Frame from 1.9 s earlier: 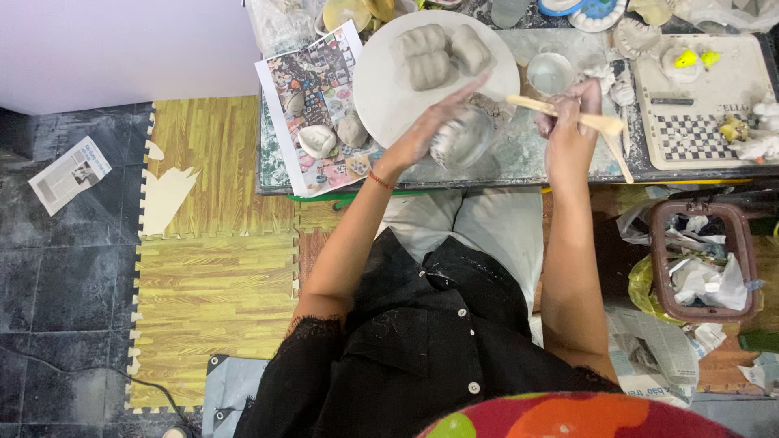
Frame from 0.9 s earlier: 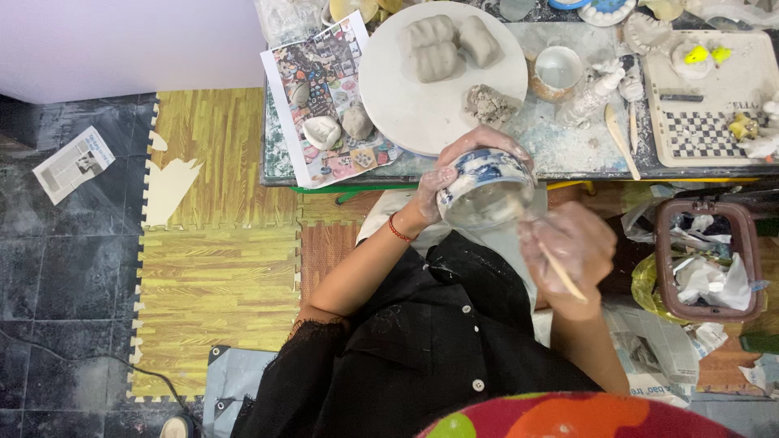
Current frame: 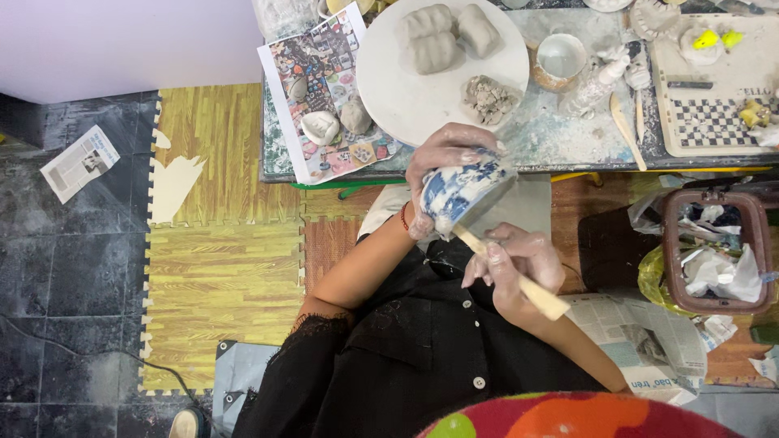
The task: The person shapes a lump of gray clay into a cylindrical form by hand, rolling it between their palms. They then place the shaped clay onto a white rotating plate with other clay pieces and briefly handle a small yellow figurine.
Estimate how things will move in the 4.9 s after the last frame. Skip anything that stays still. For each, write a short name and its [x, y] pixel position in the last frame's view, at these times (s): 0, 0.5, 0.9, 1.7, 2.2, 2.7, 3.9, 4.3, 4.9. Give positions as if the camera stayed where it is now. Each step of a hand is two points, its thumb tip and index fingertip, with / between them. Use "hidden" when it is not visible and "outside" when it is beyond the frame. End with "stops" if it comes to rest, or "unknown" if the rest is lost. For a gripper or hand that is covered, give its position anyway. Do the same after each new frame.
blue and white ceramic bowl: [466, 189] [457, 192] [457, 186] [478, 152] [480, 163] [487, 177] [576, 115] [562, 117] [562, 117]
flat wooden sculpting tool: [509, 270] [527, 255] [569, 223] [576, 226] [577, 217] [588, 219] [662, 158] [626, 150] [637, 156]
left hand: [426, 229]/[477, 162] [386, 201]/[456, 151] [395, 195]/[452, 142] [427, 119]/[480, 101] [432, 128]/[490, 121] [440, 148]/[496, 133] [579, 151]/[573, 87] [588, 142]/[591, 98] [557, 134]/[577, 113]
right hand: [492, 247]/[498, 241] [520, 245]/[537, 248] [588, 202]/[585, 217] [586, 203]/[582, 220] [591, 192]/[585, 209] [606, 197]/[596, 218] [673, 161]/[659, 162] [644, 145]/[629, 150] [632, 147]/[635, 155]

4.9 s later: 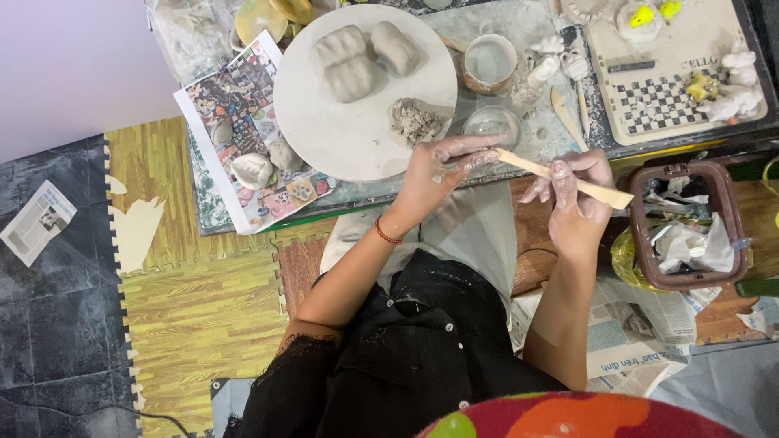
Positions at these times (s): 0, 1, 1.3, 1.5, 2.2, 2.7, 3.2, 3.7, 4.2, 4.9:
flat wooden sculpting tool: [564, 179] [576, 173] [564, 146] [550, 129] [528, 137] stops
rough lump of gray clay: [417, 122] [417, 122] [417, 122] [417, 122] [423, 123] [420, 128] [406, 137] [411, 129] [383, 129] [422, 103]
left hand: [480, 162]/[497, 138] [499, 155]/[514, 142] [440, 124]/[448, 111] [405, 124]/[412, 105] [418, 133]/[424, 104] [413, 131]/[421, 107] [419, 167]/[403, 98] [408, 155]/[409, 117] [386, 158]/[354, 80] [332, 105]/[345, 75]
right hand: [560, 166]/[565, 173] [556, 160]/[567, 163] [560, 126]/[564, 138] [547, 112]/[547, 131] [560, 142]/[562, 141] [455, 117]/[450, 99] [421, 155]/[418, 127] [425, 154]/[429, 123] [361, 156]/[372, 96] [423, 77]/[412, 97]

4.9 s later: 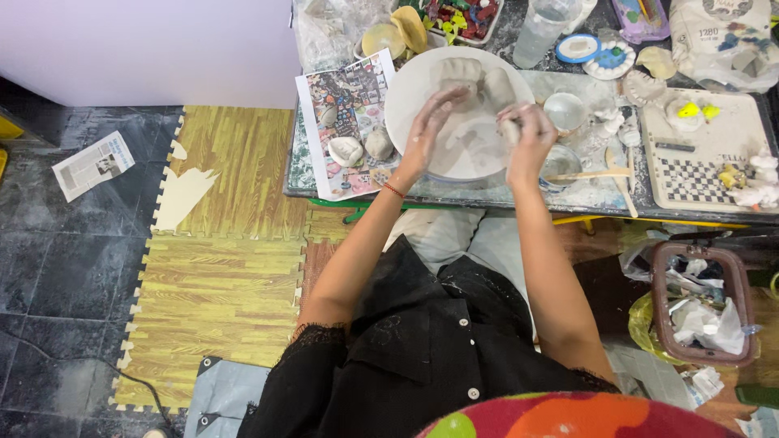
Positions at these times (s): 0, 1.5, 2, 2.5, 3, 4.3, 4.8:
rough lump of gray clay: [511, 130] [479, 139] [518, 168] [549, 192] [517, 200] [511, 209] [516, 193]
left hand: [447, 111]/[461, 94] [475, 126]/[484, 126] [495, 178]/[520, 109] [480, 205]/[492, 114] [485, 145]/[543, 165] [465, 210]/[456, 140] [481, 175]/[512, 152]
right hand: [525, 106]/[510, 121] [475, 156]/[501, 97] [527, 164]/[512, 143] [560, 165]/[557, 163] [526, 217]/[584, 122] [594, 166]/[530, 193] [593, 171]/[558, 138]

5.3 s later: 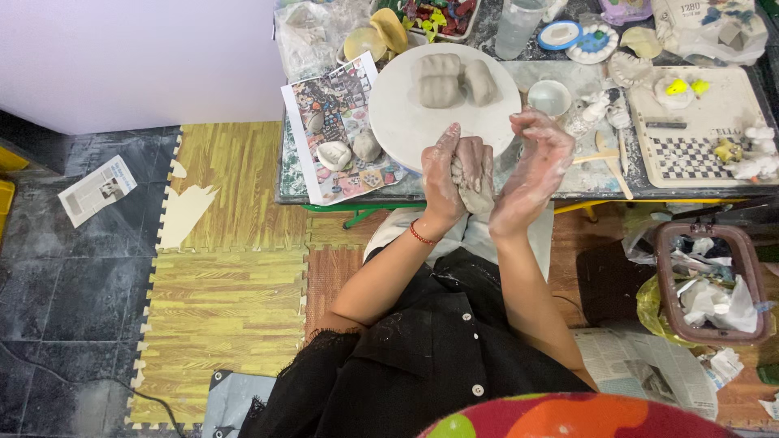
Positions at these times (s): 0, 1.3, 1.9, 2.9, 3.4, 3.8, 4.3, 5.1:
rough lump of gray clay: [473, 186] [498, 163] [523, 197] [470, 178] [459, 200] [478, 204] [462, 189] [509, 197]
left hand: [446, 130]/[458, 176] [482, 168]/[480, 130] [501, 195]/[504, 171] [488, 177]/[483, 122] [463, 199]/[477, 130] [448, 195]/[500, 134] [426, 157]/[461, 96] [482, 200]/[479, 145]
right hand: [562, 165]/[528, 135] [552, 175]/[510, 157] [528, 199]/[522, 180] [478, 224]/[536, 139] [436, 253]/[523, 153] [463, 228]/[501, 167] [444, 229]/[487, 166] [482, 218]/[501, 189]

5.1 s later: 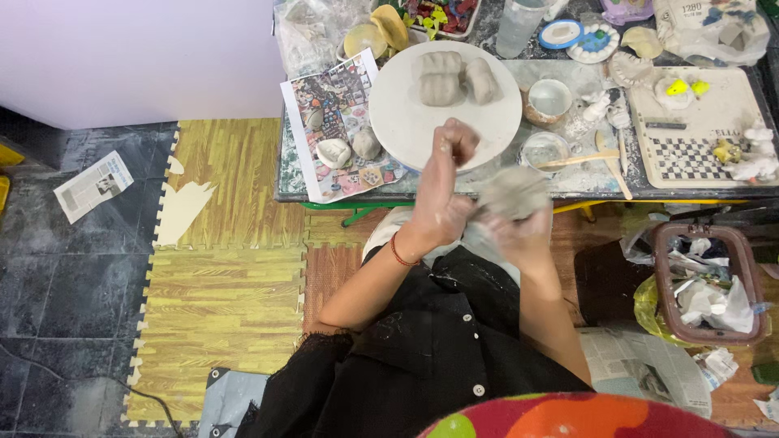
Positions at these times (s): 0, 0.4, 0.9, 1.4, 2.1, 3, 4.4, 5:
rough lump of gray clay: [512, 195] [552, 193] [544, 181] [465, 185] [526, 195] [524, 192] [469, 204] [499, 178]
left hand: [486, 197]/[484, 142] [524, 211]/[526, 194] [483, 208]/[512, 156] [432, 136]/[454, 171] [448, 216]/[452, 124] [514, 191]/[504, 175] [423, 130]/[442, 162] [415, 174]/[397, 107]
right hand: [485, 216]/[505, 187] [519, 207]/[519, 194] [535, 193]/[512, 190] [497, 187]/[499, 181] [524, 192]/[532, 159] [528, 193]/[539, 170] [506, 225]/[498, 143] [480, 178]/[485, 156]

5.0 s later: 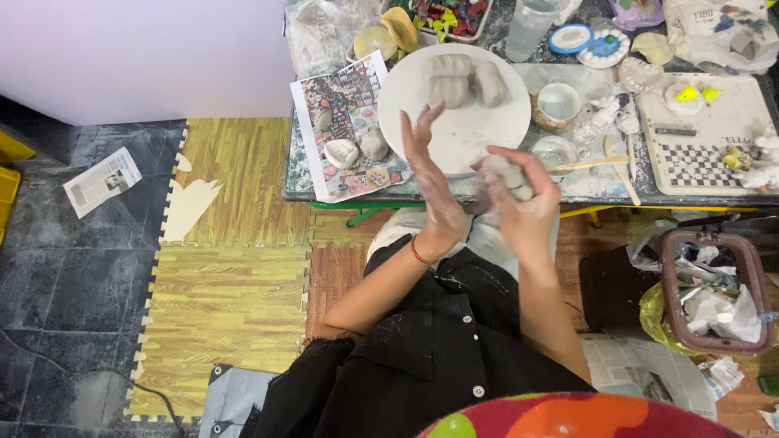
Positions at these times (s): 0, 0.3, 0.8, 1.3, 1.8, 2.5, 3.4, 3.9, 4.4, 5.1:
rough lump of gray clay: [505, 179] [504, 190] [498, 205] [494, 174] [520, 180] [510, 205] [519, 188] [482, 186] [461, 176] [532, 162]
left hand: [420, 174]/[403, 107] [445, 132]/[496, 104] [504, 169]/[502, 201] [443, 150]/[501, 145] [526, 195]/[498, 161] [494, 221]/[503, 183] [451, 153]/[515, 147] [493, 174]/[501, 156] [466, 158]/[470, 166] [440, 140]/[479, 124]
right hand: [486, 178]/[491, 157] [527, 165]/[497, 148] [574, 192]/[566, 153] [476, 184]/[506, 133] [550, 155]/[536, 180] [486, 219]/[479, 179] [500, 164]/[495, 172] [495, 193]/[482, 138] [560, 190]/[545, 151] [547, 144]/[546, 134]

